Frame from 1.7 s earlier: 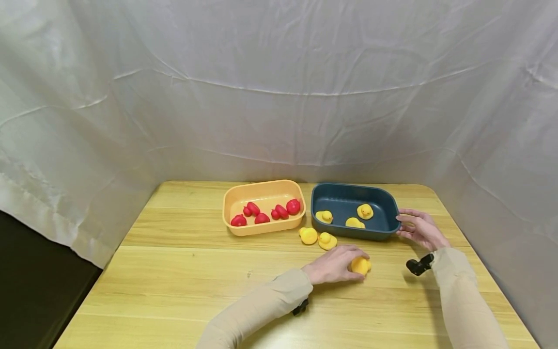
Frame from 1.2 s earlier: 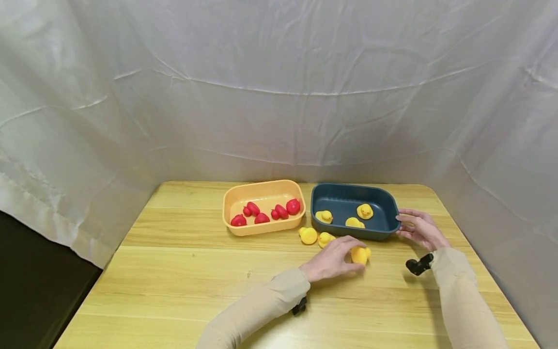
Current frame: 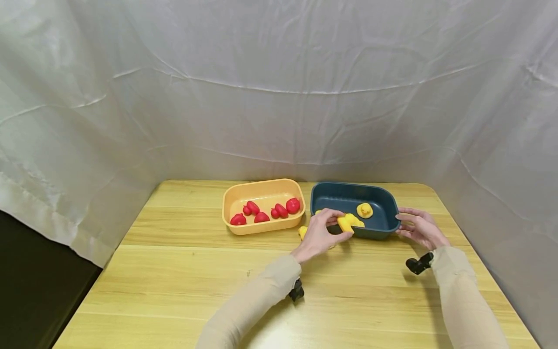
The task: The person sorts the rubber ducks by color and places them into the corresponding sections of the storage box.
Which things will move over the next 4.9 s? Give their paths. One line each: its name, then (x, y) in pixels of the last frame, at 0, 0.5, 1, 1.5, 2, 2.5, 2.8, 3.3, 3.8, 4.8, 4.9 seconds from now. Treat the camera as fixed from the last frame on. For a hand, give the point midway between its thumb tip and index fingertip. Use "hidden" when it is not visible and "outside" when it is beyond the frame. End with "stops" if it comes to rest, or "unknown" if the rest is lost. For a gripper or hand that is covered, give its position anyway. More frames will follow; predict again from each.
yellow rubber duck: (346, 223) (336, 210) (337, 201) (336, 199) (350, 211) stops
left hand: (350, 225) (341, 212) (340, 203) (340, 200) (336, 197) (330, 206) (325, 220) (323, 235) (329, 240) stops

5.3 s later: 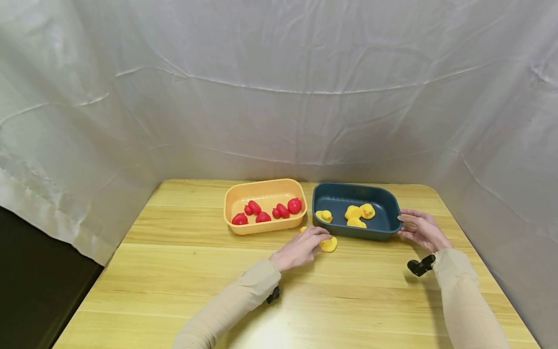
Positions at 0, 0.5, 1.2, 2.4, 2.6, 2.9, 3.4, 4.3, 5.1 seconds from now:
yellow rubber duck: (329, 244) (328, 246) (325, 247) (323, 233) (323, 229) (323, 224) (326, 215) (337, 207) (340, 205)
left hand: (327, 242) (328, 244) (328, 244) (328, 234) (328, 230) (328, 226) (331, 217) (342, 207) (345, 205)

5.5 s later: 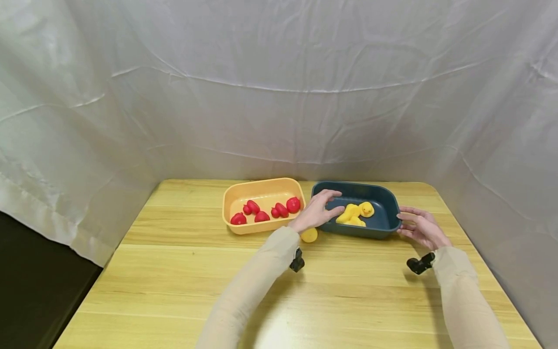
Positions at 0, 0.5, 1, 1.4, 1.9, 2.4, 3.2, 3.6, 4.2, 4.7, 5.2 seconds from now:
yellow rubber duck: (309, 235) (309, 235) (309, 235) (309, 235) (309, 234) (308, 238) (305, 242) (305, 241) (305, 236) (305, 227) (310, 219)
left hand: (344, 202) (331, 211) (315, 226) (313, 230) (312, 233) (310, 235) (308, 241) (308, 240) (308, 233) (307, 226) (311, 218)

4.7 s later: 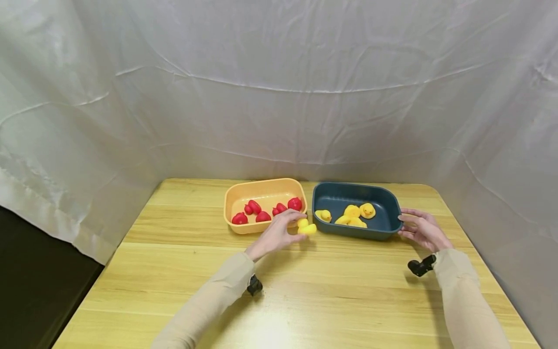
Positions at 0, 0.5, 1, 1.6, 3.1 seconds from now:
yellow rubber duck: (306, 227) (311, 219) (317, 208) (321, 202) (330, 199)
left hand: (308, 226) (313, 218) (319, 207) (323, 201) (327, 195)

